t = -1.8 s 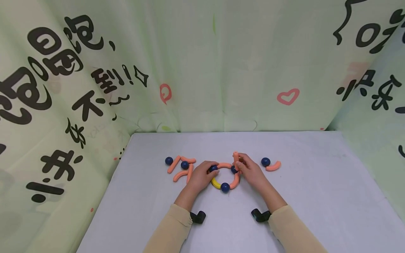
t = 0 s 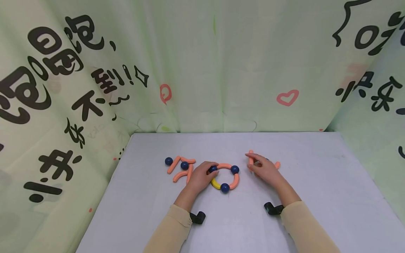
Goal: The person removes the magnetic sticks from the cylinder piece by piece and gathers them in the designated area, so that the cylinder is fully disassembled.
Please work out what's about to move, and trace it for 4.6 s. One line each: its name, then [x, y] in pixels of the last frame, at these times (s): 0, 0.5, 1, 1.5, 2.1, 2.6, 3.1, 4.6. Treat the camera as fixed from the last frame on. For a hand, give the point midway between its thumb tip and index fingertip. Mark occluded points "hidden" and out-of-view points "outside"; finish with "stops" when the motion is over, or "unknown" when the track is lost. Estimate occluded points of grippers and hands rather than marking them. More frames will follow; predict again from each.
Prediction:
left hand: [223, 167] [224, 167] [224, 167] [223, 166] [222, 168] [231, 184] stops
right hand: [251, 159] [253, 160] [253, 161] [245, 166] [236, 185] [235, 186] [235, 186] [239, 169]

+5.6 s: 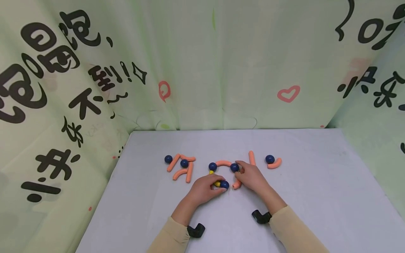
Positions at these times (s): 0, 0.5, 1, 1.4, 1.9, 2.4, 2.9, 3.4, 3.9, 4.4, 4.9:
curved pink magnetic stick: [239, 183] [248, 181] [272, 179] [278, 176] stops
right hand: [241, 166] [253, 170] [275, 168] [285, 168] [285, 168] [286, 166] [286, 163] [258, 165] [236, 165] [235, 167] [237, 163]

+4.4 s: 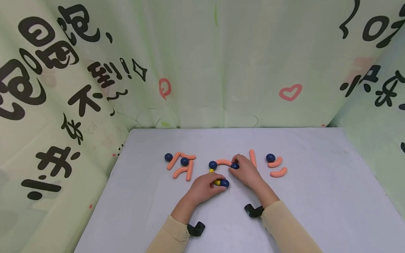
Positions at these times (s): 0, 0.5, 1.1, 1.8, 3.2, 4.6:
dark blue magnetic ball: [235, 166] [238, 164] [245, 158] [249, 156] stops
right hand: [235, 165] [237, 161] [245, 155] [249, 153] [223, 159] [223, 161]

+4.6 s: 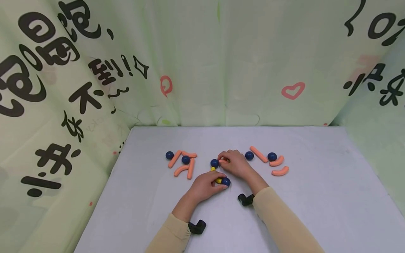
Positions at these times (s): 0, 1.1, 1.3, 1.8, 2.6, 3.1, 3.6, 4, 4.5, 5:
curved pink magnetic stick: [223, 161] [244, 170] [251, 169] [257, 169] [256, 171] [256, 168] [256, 164] stops
right hand: [224, 160] [242, 160] [249, 160] [258, 160] [253, 157] [231, 157] [219, 161] [219, 162] [219, 162] [221, 159]

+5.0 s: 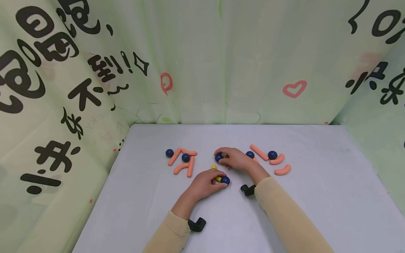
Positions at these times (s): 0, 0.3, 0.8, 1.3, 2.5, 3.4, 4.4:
dark blue magnetic ball: [219, 157] [222, 156] [231, 153] [232, 153] hidden [236, 148] [236, 148]
curved yellow magnetic stick: [216, 175] [216, 174] [216, 173] [217, 172] [218, 167] [220, 165] [219, 157]
right hand: [221, 157] [225, 156] [232, 152] [234, 152] [223, 163] [225, 162] [227, 155]

